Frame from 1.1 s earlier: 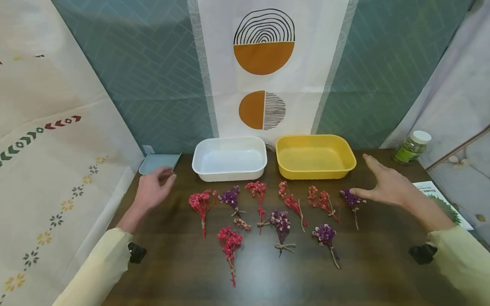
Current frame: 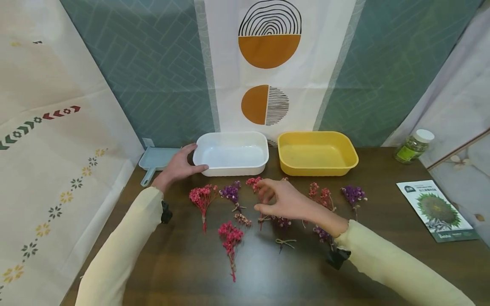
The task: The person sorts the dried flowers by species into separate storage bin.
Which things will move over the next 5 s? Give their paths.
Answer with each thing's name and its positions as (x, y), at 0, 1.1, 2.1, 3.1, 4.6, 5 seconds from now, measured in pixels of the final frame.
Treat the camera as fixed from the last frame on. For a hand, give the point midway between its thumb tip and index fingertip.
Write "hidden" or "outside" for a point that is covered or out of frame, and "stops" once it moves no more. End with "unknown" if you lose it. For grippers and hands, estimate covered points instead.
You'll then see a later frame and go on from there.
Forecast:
red dried flower bunch: (202, 198) (202, 198) (197, 198) (194, 200) (223, 167) (229, 154)
right hand: (253, 198) (199, 209) (200, 211) (202, 207) (234, 174) (239, 159)

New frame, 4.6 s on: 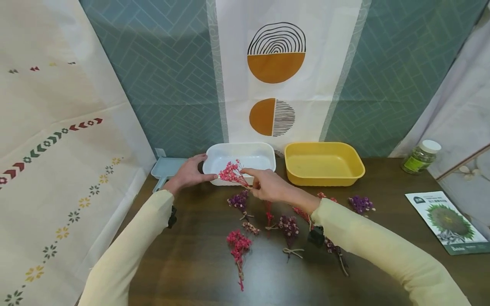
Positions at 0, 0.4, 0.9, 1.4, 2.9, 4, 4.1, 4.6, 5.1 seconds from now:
red dried flower bunch: (232, 174) (237, 162) (235, 158) (235, 164) (236, 170) stops
right hand: (243, 181) (247, 167) (244, 161) (244, 166) (248, 240) (236, 248) (236, 248) (236, 253) (239, 259)

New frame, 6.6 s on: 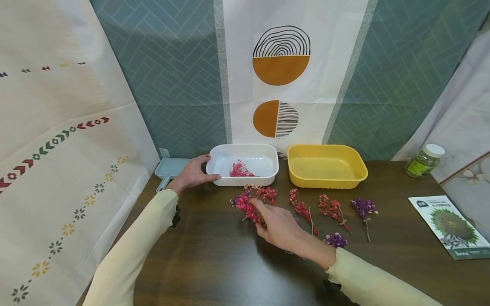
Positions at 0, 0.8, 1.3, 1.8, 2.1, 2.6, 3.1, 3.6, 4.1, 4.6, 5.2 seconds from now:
red dried flower bunch with pale sprig: (247, 207) (245, 174) (248, 168) (250, 161) (249, 161) (246, 166) stops
right hand: (250, 215) (252, 183) (254, 171) (252, 162) (251, 162) (249, 164) (247, 162) (257, 157) (267, 178) (267, 202) (266, 207)

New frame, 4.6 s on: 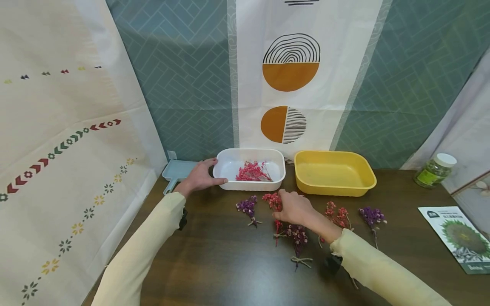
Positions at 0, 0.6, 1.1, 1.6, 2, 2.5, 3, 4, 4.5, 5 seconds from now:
red dried flower bunch tied with twine: (273, 201) (273, 201) (268, 201) (266, 200) (268, 200) (270, 198) (267, 192) (257, 169) (249, 164) (242, 166)
right hand: (274, 207) (272, 212) (271, 213) (268, 208) (270, 205) (273, 202) (269, 198) (262, 174) (255, 166) (248, 166)

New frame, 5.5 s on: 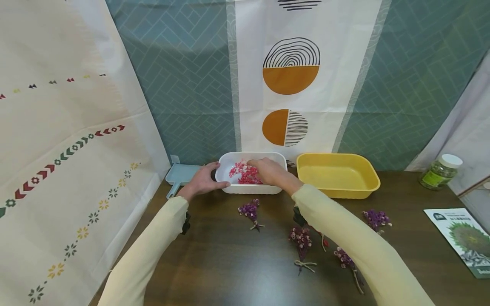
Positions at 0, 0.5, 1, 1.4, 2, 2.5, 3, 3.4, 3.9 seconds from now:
right hand: (248, 170) (246, 172) (247, 173) (255, 170) (279, 173) (301, 195) (314, 216) (315, 222) (312, 224)

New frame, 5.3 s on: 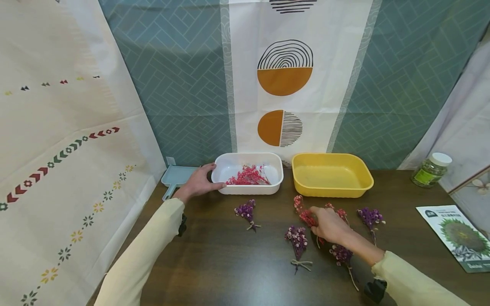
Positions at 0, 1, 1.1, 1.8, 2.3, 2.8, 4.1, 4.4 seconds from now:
slender coral-red dried flower bunch: (305, 214) (299, 199) (297, 197) (285, 182) (269, 174) (257, 170) (244, 172) (244, 173)
right hand: (308, 221) (302, 207) (301, 205) (287, 189) (275, 178) (264, 172) (250, 172) (249, 174)

